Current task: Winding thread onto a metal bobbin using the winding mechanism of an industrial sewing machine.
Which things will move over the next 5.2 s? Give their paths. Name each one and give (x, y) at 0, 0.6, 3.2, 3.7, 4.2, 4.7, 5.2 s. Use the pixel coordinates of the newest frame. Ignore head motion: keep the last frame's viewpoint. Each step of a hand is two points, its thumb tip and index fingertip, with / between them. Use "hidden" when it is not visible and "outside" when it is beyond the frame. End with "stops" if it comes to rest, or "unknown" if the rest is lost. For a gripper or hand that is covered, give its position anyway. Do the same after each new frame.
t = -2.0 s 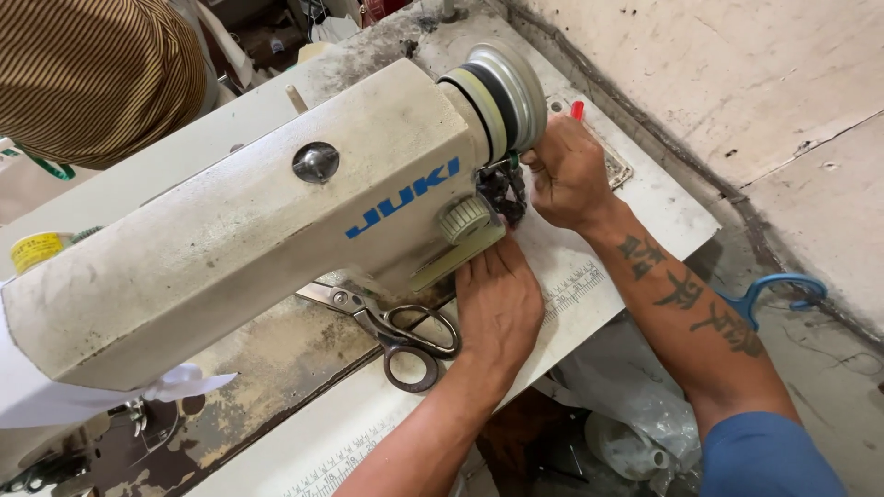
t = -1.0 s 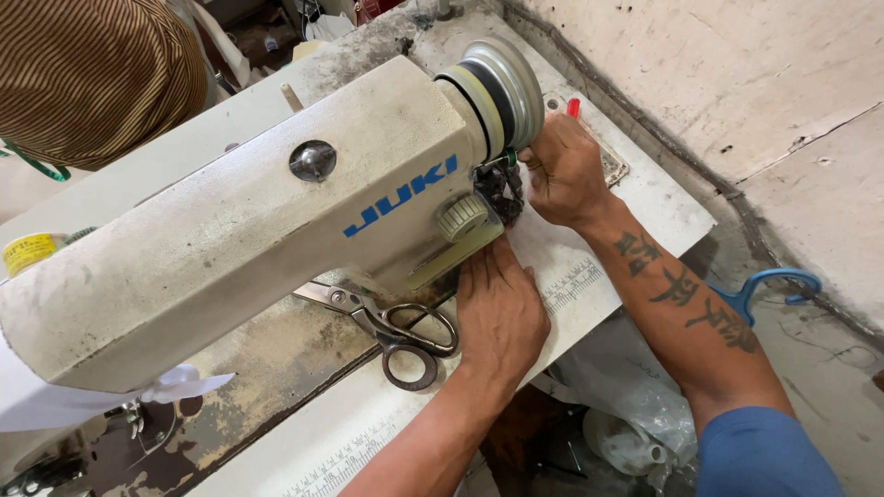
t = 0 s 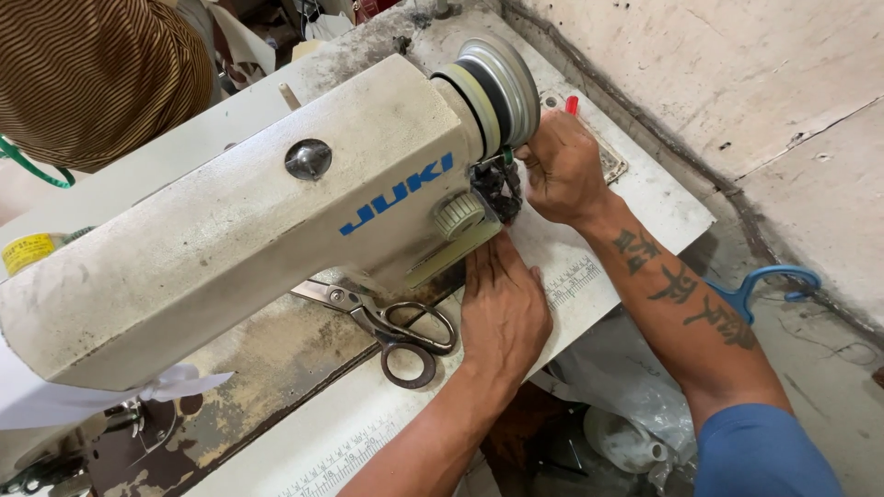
metal bobbin with green thread: (507, 156) (508, 154) hidden (501, 162) (497, 158) (487, 163) (483, 162)
thin metal rod tool: (492, 160) (493, 159) hidden hidden (482, 163) (472, 165) (468, 164)
left hand: (533, 269)/(500, 232) (534, 270)/(498, 232) (501, 266)/(485, 237) (535, 279)/(492, 236) (535, 277)/(492, 229) (544, 285)/(495, 226) (551, 282)/(500, 225)
right hand: (517, 145)/(524, 153) (518, 145)/(523, 151) (464, 128)/(444, 123) (517, 148)/(520, 147) (503, 153)/(514, 148) (503, 148)/(514, 155) (506, 144)/(510, 153)

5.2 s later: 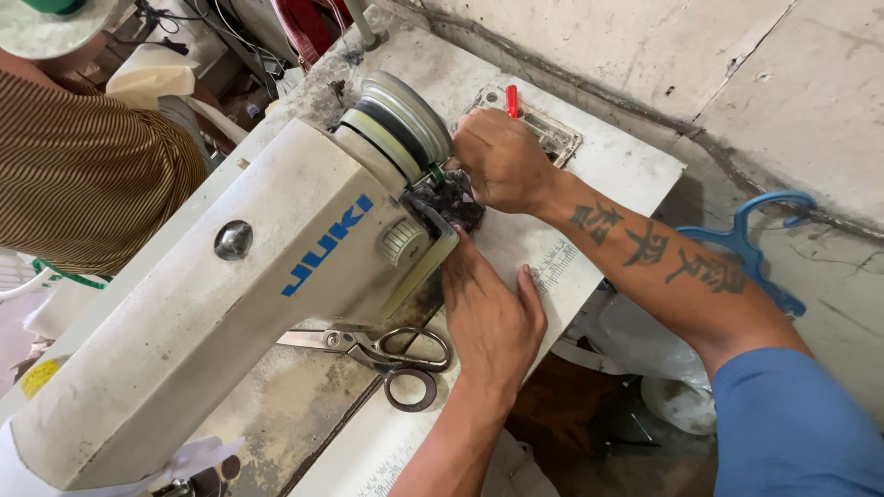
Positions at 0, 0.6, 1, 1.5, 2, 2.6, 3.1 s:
metal bobbin with green thread: (437, 173) (514, 268) (506, 428) outside hidden hidden outside
thin metal rod tool: (423, 179) (491, 278) (528, 223) (565, 169) hidden hidden hidden
left hand: (528, 270)/(461, 229) (519, 350)/(467, 311) (507, 465)/(491, 426) outside outside outside outside
right hand: (451, 151)/(461, 157) (517, 258)/(552, 259) (515, 402)/(548, 396) (573, 178)/(579, 187) outside/(414, 468) outside outside

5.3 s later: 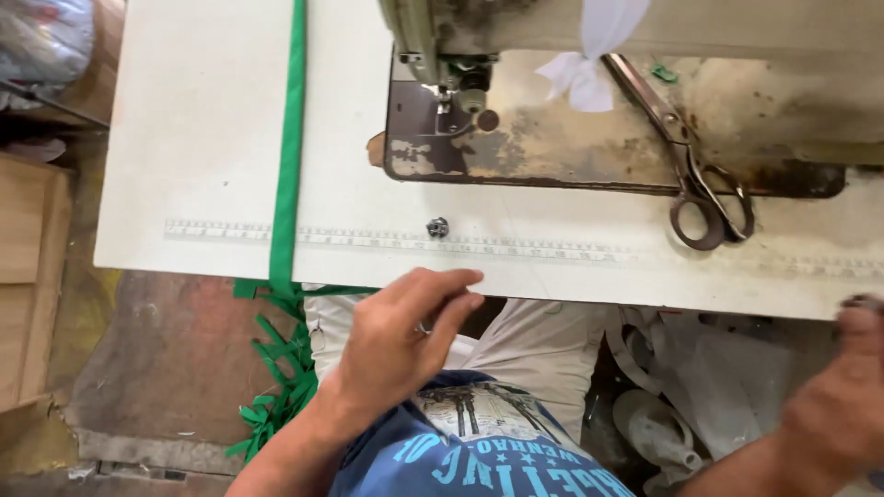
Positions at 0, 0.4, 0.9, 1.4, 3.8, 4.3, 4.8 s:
dark metal bobbin: (423, 329) (476, 325) (428, 302) (459, 304) (433, 313) (412, 312) (418, 288)
left hand: (495, 315)/(496, 287) (475, 341)/(477, 307) (436, 324)/(425, 291) (457, 316)/(457, 286) (410, 320)/(429, 292) (398, 329)/(418, 295) (410, 309)/(421, 274)

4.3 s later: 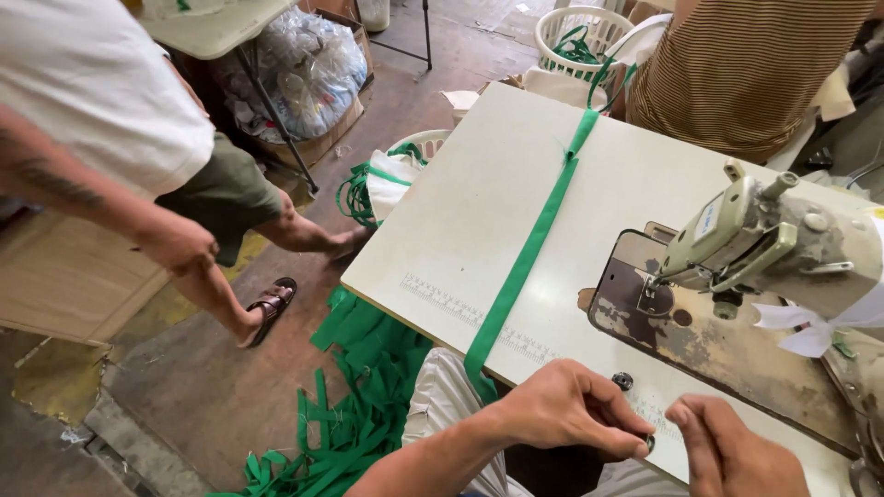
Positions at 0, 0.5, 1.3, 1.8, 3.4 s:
dark metal bobbin: (648, 443) (656, 426) (655, 436) (671, 451) (589, 400)
left hand: (639, 451)/(648, 431) (651, 439)/(654, 416) (656, 447)/(651, 420) (663, 463)/(667, 443) (583, 401)/(589, 386)
right hand: (676, 425)/(678, 425) (643, 461)/(649, 451) (704, 429)/(697, 440) outside outside

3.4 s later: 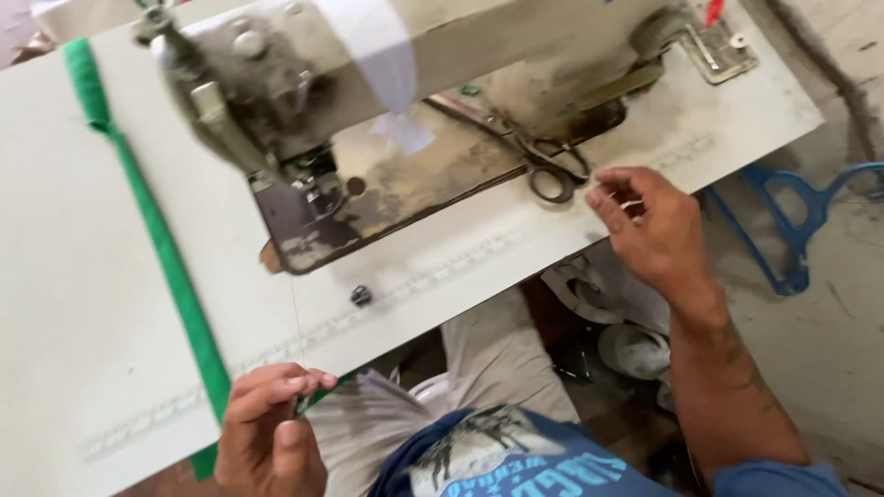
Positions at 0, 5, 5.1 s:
left hand: (285, 425)/(294, 386) (631, 209)/(648, 189) (636, 183)/(653, 158)

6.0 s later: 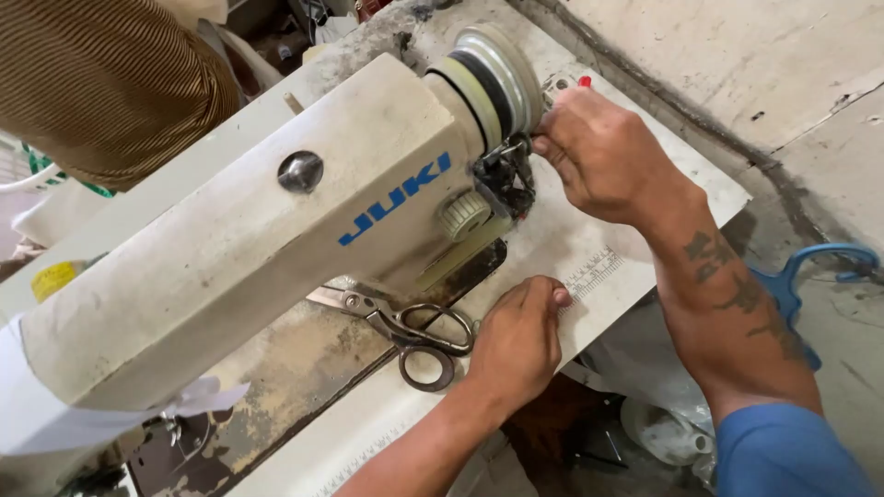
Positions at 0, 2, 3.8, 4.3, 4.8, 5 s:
dark metal bobbin: (519, 144) (539, 127) hidden hidden hidden hidden
thin metal rod tool: (503, 150) (519, 131) hidden hidden hidden hidden
left hand: (556, 298)/(554, 300) (541, 284)/(540, 296) (555, 297)/(537, 274) (560, 288)/(542, 272) (530, 279)/(510, 224) (529, 295)/(519, 250)
right hand: (534, 142)/(544, 139) (565, 127)/(556, 120) unknown

